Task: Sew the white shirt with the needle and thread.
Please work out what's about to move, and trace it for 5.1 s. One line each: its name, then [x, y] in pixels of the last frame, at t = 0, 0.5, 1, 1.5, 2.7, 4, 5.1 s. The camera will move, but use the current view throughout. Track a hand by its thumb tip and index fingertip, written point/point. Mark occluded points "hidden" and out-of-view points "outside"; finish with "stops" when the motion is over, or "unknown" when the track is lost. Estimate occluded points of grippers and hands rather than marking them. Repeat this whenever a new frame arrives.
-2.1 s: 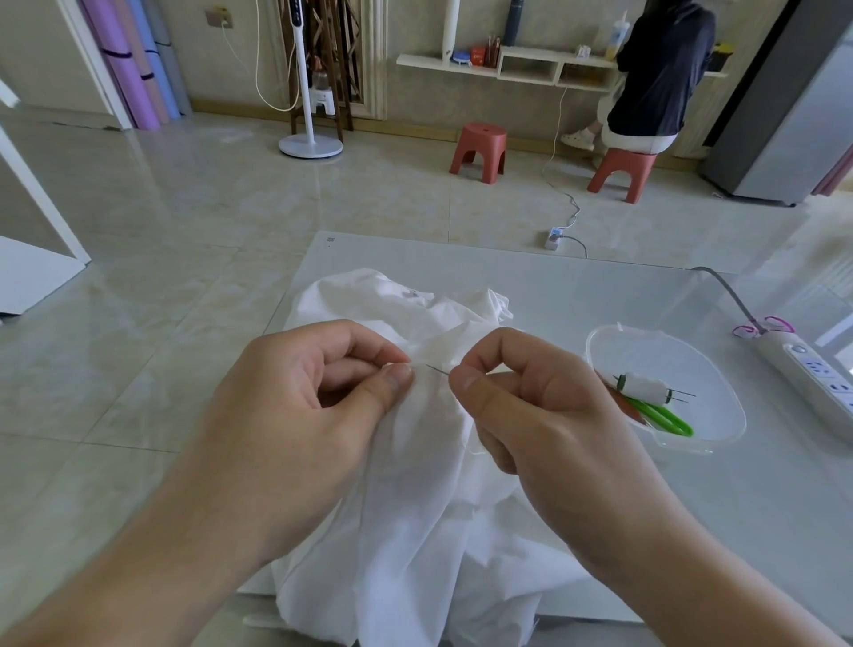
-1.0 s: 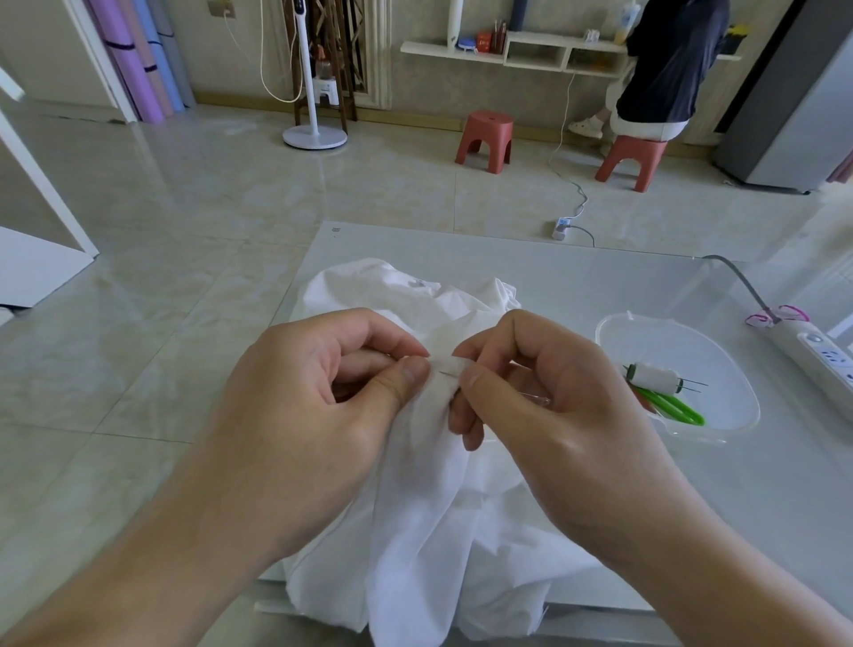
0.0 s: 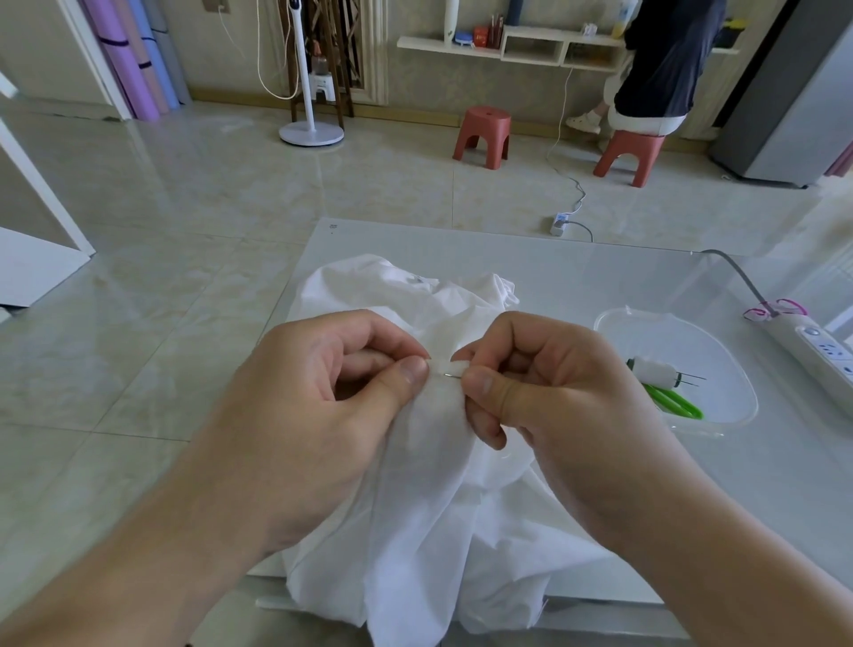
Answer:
white shirt: [429, 460] [426, 454] [429, 453] [431, 448] [432, 451] [432, 438] [412, 443]
sewing needle with white thread: [452, 376] [440, 365] [449, 366] [565, 245] [448, 339] hidden [418, 370]
left hand: [419, 361]/[435, 367] [442, 366]/[445, 378] [439, 369]/[451, 378] [409, 373]/[422, 381] [420, 371]/[423, 407] [382, 342]/[379, 304] [383, 364]/[396, 351]
right hand: [467, 388]/[485, 399] [448, 378]/[458, 400] [455, 373]/[453, 350] [528, 273]/[529, 293] [429, 388]/[430, 399] [602, 364]/[610, 375] [443, 402]/[434, 434]

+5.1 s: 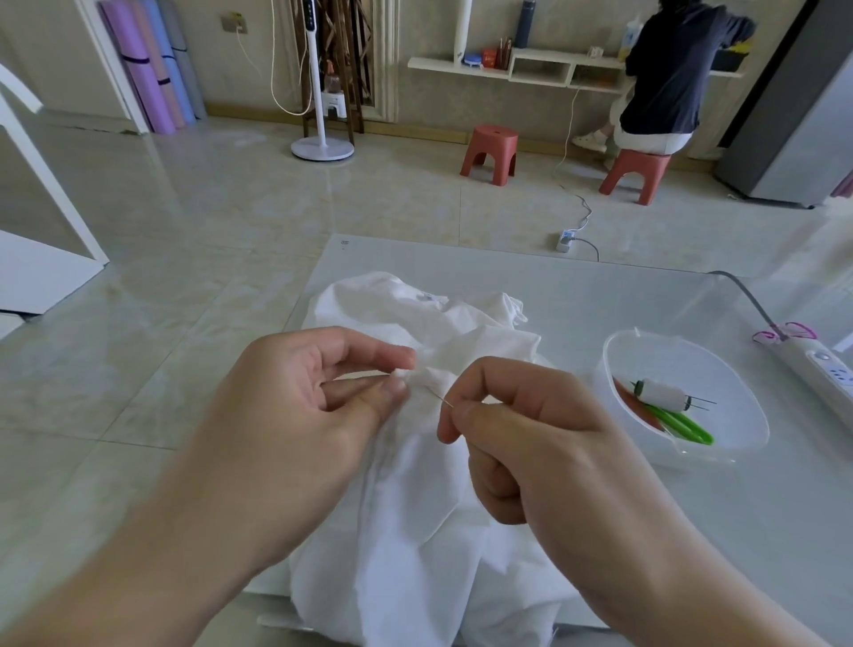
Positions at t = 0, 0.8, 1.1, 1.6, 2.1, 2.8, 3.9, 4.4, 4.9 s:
white shirt: [426, 467] [428, 469] [430, 468] [414, 463] [418, 467] [453, 476] stops
sewing needle with white thread: [435, 395] [439, 398] [440, 391] [418, 372] [416, 366] [451, 359] [479, 387] [475, 375] [467, 397]
left hand: [398, 387]/[412, 374] [419, 399]/[418, 382] [425, 401]/[425, 383] [422, 391]/[422, 368] [421, 404]/[430, 390] [451, 418]/[477, 402] [438, 400]/[449, 389] [413, 407]/[471, 370] [449, 393]/[474, 406]
right hand: [459, 428]/[450, 460] [454, 414]/[451, 448] [458, 415]/[458, 448] [451, 428]/[436, 434] [439, 407]/[463, 442] [441, 380]/[448, 388] [514, 393]/[512, 389] [511, 383]/[509, 395] [484, 397]/[486, 406]

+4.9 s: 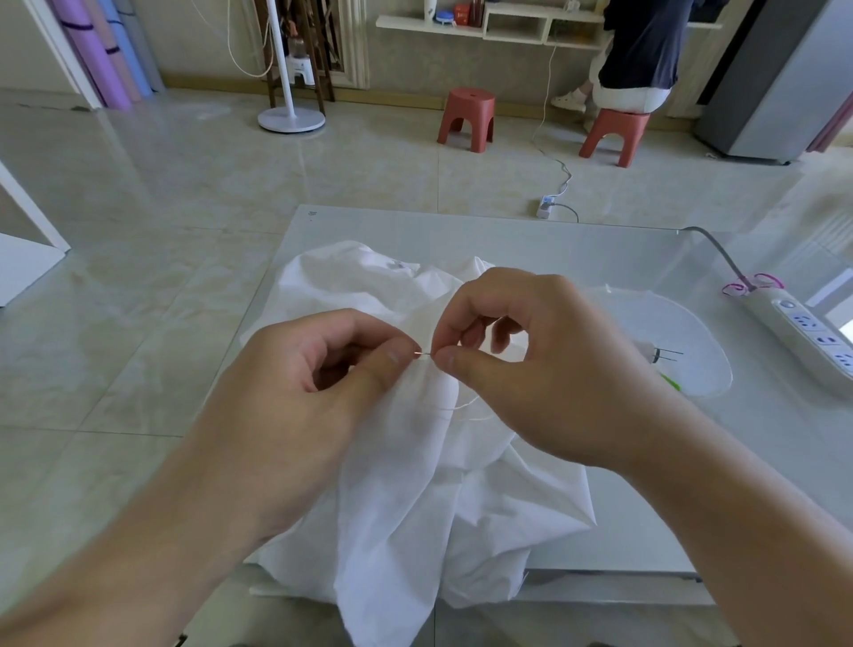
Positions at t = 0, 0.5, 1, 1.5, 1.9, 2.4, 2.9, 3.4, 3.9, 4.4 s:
sewing needle with white thread: [424, 354] [408, 313] [403, 313] [402, 313] [436, 356] [432, 367] [440, 369] [427, 348] [416, 331] [419, 325]
left hand: [404, 350]/[429, 361] [377, 338]/[394, 350] [371, 337]/[387, 349] [371, 337]/[387, 350] [397, 368]/[415, 380] [392, 377]/[399, 389] [404, 371]/[408, 380] [401, 356]/[397, 365] [381, 345]/[396, 356] [387, 341]/[405, 349]
right hand: [443, 353]/[443, 361] [500, 369]/[482, 371] [489, 384]/[487, 399] [476, 417]/[480, 428] [485, 292]/[486, 322] [457, 310]/[450, 329] [450, 315]/[446, 334] [447, 323]/[443, 342] [446, 340]/[443, 355] [415, 387]/[413, 401]

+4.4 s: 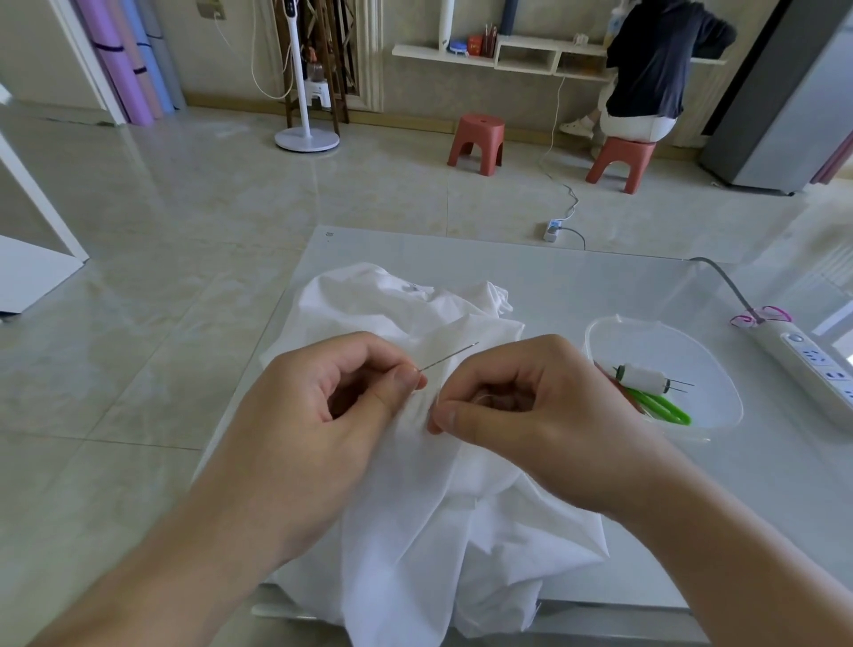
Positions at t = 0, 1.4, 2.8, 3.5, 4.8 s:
white shirt: [429, 456] [435, 441] [426, 460] [422, 464] [396, 450]
sewing needle with white thread: [446, 358] [437, 364] [512, 228] [493, 216] [384, 374]
left hand: [416, 373]/[431, 380] [436, 377]/[433, 369] [411, 419]/[412, 420] [386, 422]/[413, 404] [376, 377]/[381, 393]
right hand: [438, 415]/[437, 429] [437, 371]/[444, 370] [490, 275]/[493, 272] [483, 259]/[480, 260] [381, 482]/[411, 461]

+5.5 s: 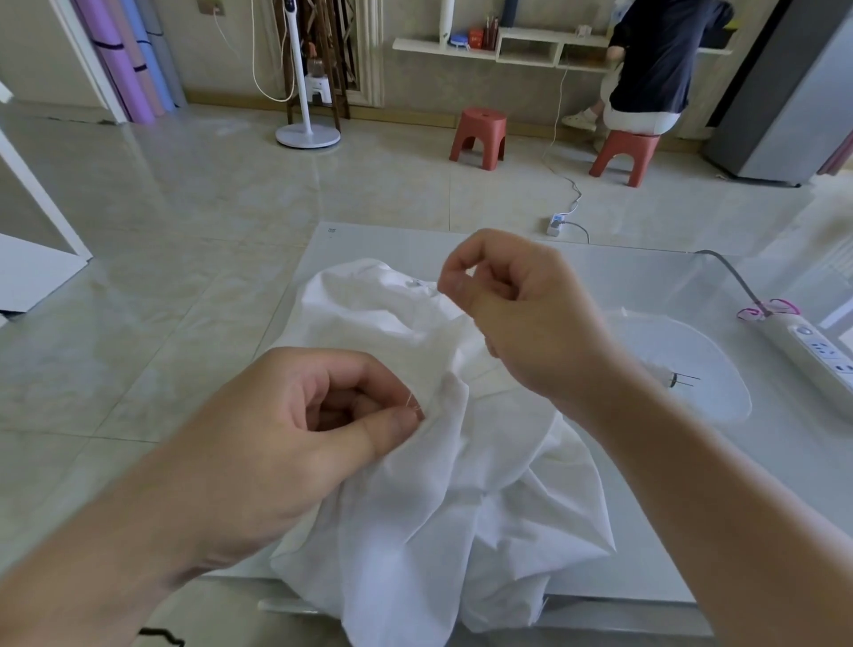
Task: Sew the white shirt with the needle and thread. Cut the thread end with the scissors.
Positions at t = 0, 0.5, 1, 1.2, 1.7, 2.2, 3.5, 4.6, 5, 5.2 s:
white shirt: [440, 454] [437, 451] [437, 451] [437, 451] [437, 451] [437, 451] [474, 432] [446, 436] stops
sewing needle with white thread: [409, 399] [421, 393] [430, 388] [439, 383] [447, 370] [455, 357] hidden hidden [418, 366] [421, 369]
green thread scissors: [669, 402] [669, 402] [669, 402] [669, 402] [669, 402] hidden [644, 380] [661, 326] [512, 354] [491, 368]
left hand: [436, 427]/[423, 431] [410, 411]/[411, 409] [427, 410]/[401, 404] [413, 415]/[402, 399] [382, 409]/[402, 394] [386, 425]/[406, 406] [474, 429]/[482, 362] [460, 392]/[458, 332] [441, 389]/[444, 327] [443, 397]/[450, 329]
right hand: [446, 282]/[453, 297] [386, 357]/[347, 363] [417, 354]/[427, 384] [421, 331]/[434, 366] [402, 359]/[421, 398] [425, 315]/[466, 345] [657, 373]/[691, 387] [667, 327]/[628, 322] [537, 378]/[498, 372] [513, 385]/[478, 381]

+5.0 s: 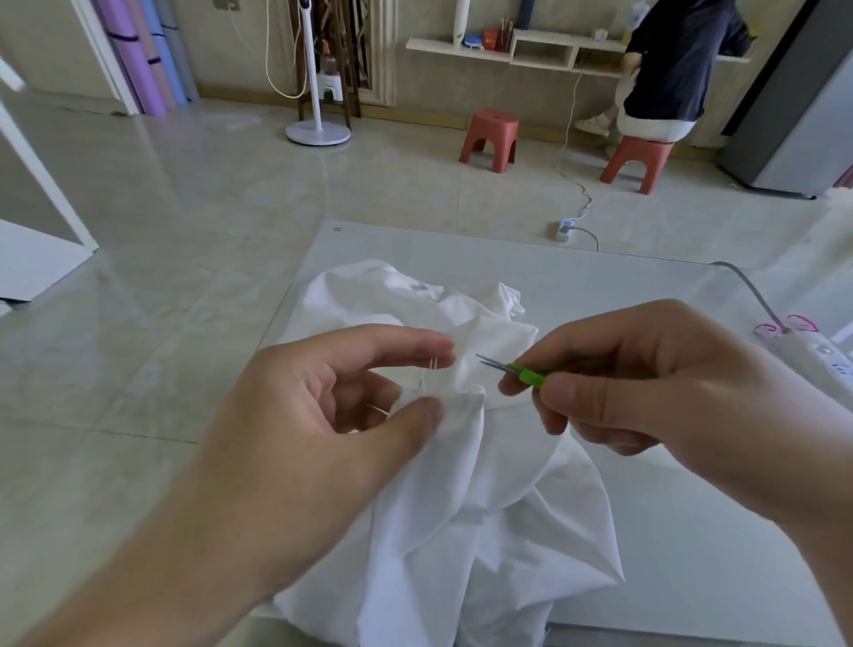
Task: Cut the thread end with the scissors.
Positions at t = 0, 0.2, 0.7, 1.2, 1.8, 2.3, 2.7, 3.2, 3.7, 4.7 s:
white shirt: [446, 460] [445, 462] [443, 468] [444, 470] [445, 464] [450, 461] [455, 455] [456, 453] [470, 453] [465, 393]
sewing needle with white thread: [422, 382] [425, 385] [427, 395] [428, 397] [413, 393] [423, 356] [476, 366] [551, 337] [664, 380] hidden
green thread scissors: [525, 375] [504, 389] [481, 408] [479, 412] [569, 313] [479, 337] [529, 308] [631, 285] [706, 322] [672, 370]
left hand: [446, 408]/[451, 340] [448, 417]/[458, 343] [452, 426]/[463, 354] [468, 421]/[462, 358] [446, 445]/[452, 338] [428, 444]/[439, 331] [427, 423]/[428, 323] [428, 410]/[429, 349] [446, 393]/[461, 360] [615, 390]/[642, 381]
right hand: [551, 400]/[507, 390] [524, 406]/[486, 399] [487, 416]/[467, 419] [484, 419]/[471, 426] [530, 369]/[518, 349] [413, 361]/[431, 370] [481, 329]/[486, 358] [587, 320]/[574, 334] [680, 348]/[671, 371] [668, 390]/[678, 413]

